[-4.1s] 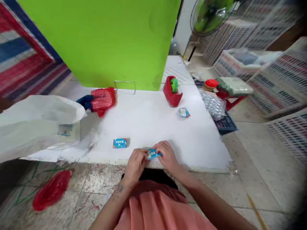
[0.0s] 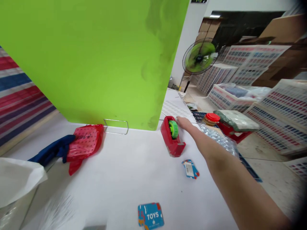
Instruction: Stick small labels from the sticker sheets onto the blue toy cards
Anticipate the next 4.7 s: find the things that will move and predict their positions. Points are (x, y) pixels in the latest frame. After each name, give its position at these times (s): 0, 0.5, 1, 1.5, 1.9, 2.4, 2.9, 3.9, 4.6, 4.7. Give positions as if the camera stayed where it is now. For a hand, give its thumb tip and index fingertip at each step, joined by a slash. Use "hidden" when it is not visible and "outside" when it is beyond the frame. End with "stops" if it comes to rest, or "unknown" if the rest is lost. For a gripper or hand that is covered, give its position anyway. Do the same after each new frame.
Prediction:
right hand: (176, 122)/(177, 119) (193, 112)/(196, 111) unknown

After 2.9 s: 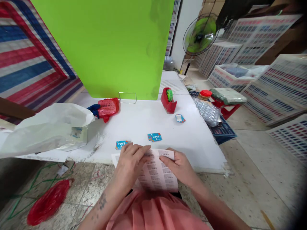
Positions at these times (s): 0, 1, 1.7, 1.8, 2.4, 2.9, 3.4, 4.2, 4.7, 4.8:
white barcode sticker sheet: (150, 171) (151, 177) (148, 182) (148, 180) (150, 176) stops
left hand: (147, 154)/(150, 147) (146, 159)/(150, 160) (140, 162)/(142, 153) (147, 163)/(153, 159) (150, 160)/(154, 164) (147, 161)/(152, 164) (149, 158)/(151, 163) (148, 157)/(150, 163) stops
right hand: (160, 158)/(160, 159) (158, 158)/(158, 161) (155, 159)/(156, 162) (155, 159)/(155, 162) (164, 156)/(159, 153) (166, 155)/(166, 156) (161, 154)/(161, 157) stops

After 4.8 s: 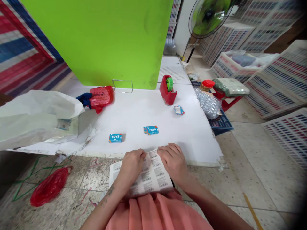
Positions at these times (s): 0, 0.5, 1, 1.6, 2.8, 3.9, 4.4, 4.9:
white barcode sticker sheet: (142, 174) (141, 174) (141, 174) (141, 175) (143, 173) (145, 166) stops
small white barcode label: hidden hidden hidden hidden (155, 153) (153, 130) stops
left hand: (143, 153)/(144, 160) (143, 153)/(145, 159) (144, 153)/(145, 159) (143, 154)/(145, 160) (144, 152)/(146, 157) (150, 149)/(153, 149) stops
right hand: (161, 153)/(156, 151) (160, 151)/(157, 154) (159, 151)/(158, 153) (159, 151)/(158, 154) (160, 155)/(156, 156) (157, 129)/(156, 129) stops

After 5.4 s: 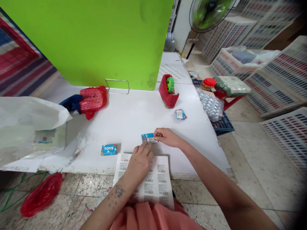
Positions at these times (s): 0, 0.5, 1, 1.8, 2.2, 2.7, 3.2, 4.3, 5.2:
white barcode sticker sheet: (143, 179) (143, 178) (142, 186) (142, 185) (146, 183) (144, 185) (148, 186) (150, 188) (150, 186)
blue toy card: (151, 138) (151, 138) (153, 139) (175, 144) (182, 148) stops
small white barcode label: (152, 139) (151, 140) (154, 140) (176, 145) (181, 149) stops
small white barcode label: hidden hidden hidden hidden hidden hidden (151, 163) (151, 144) (152, 145)
left hand: (150, 156)/(152, 155) (151, 154)/(152, 152) (149, 163)/(150, 163) (141, 163)/(145, 165) (145, 160)/(145, 160) (141, 159)/(142, 164) (140, 159)/(142, 165) (146, 166)/(149, 165) (146, 163)/(149, 163)
right hand: (155, 138)/(155, 139) (155, 139)/(154, 139) (157, 138)/(159, 138) (174, 142)/(174, 137) (160, 157)/(155, 157) (158, 164)/(151, 158) (158, 163)/(157, 165) (155, 141)/(156, 143) (155, 142)/(155, 142)

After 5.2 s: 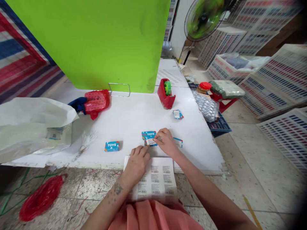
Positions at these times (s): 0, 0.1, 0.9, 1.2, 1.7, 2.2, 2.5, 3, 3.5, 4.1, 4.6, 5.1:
white barcode sticker sheet: (151, 179) (149, 179) (155, 183) (149, 180) (152, 179) (152, 179) (152, 181) (155, 185) (156, 183) (156, 181) (156, 185) (157, 188)
blue toy card: (152, 142) (153, 141) (154, 152) (171, 144) (175, 147) (175, 147) (175, 147) (175, 147) (175, 147) (175, 147) hidden hidden
small white barcode label: (152, 142) (153, 141) (152, 150) (170, 144) (173, 146) (173, 146) (173, 146) hidden hidden hidden hidden hidden
small white barcode label: hidden hidden hidden hidden hidden hidden (148, 161) (153, 143) (151, 142) (151, 143) (155, 145) (156, 146)
left hand: (147, 158)/(149, 158) (145, 160)/(147, 160) (150, 161)/(153, 165) (142, 159)/(145, 163) (144, 158)/(144, 157) (141, 156)/(141, 163) (142, 157)/(143, 165) (149, 163)/(149, 163) (149, 161)/(150, 159) (149, 158)/(150, 158) (145, 162)/(147, 161) (147, 166)/(151, 164)
right hand: (155, 138)/(155, 139) (156, 139)/(156, 138) (156, 152)/(151, 146) (174, 140)/(171, 137) (158, 156)/(154, 156) (154, 163)/(148, 155) (154, 164)/(150, 166) (159, 141)/(158, 143) (156, 140)/(155, 141) (155, 140)/(155, 142) (154, 143)/(157, 143) (157, 144)/(155, 141)

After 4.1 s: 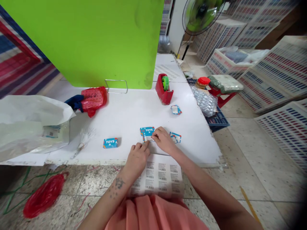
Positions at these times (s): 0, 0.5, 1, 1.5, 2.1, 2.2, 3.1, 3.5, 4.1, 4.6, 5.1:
white barcode sticker sheet: (154, 175) (155, 179) (155, 182) (158, 181) (158, 180) (157, 178) (154, 175) (157, 179) (157, 181) stops
blue toy card: (149, 138) (152, 140) (154, 141) (167, 137) (176, 135) stops
small white barcode label: (149, 139) (152, 141) (154, 142) (167, 137) (177, 136) stops
small white barcode label: hidden hidden hidden hidden hidden hidden hidden (142, 164) (153, 142) (148, 144) (148, 144)
left hand: (148, 153)/(148, 153) (143, 157)/(146, 156) (146, 161)/(149, 159) (151, 160)/(151, 160) (150, 157)/(150, 157) (149, 157)/(149, 158) (139, 157)/(140, 160) (147, 161)/(139, 167) (143, 160)/(148, 160) (144, 163)/(148, 161) (144, 163)/(148, 160)
right hand: (153, 136)/(153, 138) (152, 139)/(155, 138) (155, 139)/(154, 136) (169, 135)/(166, 132) (173, 137)/(172, 129) (168, 142)/(165, 136) (146, 164)/(140, 156) (146, 168)/(143, 169) (158, 143)/(157, 143) (152, 143)/(151, 142) (152, 143)/(151, 143)

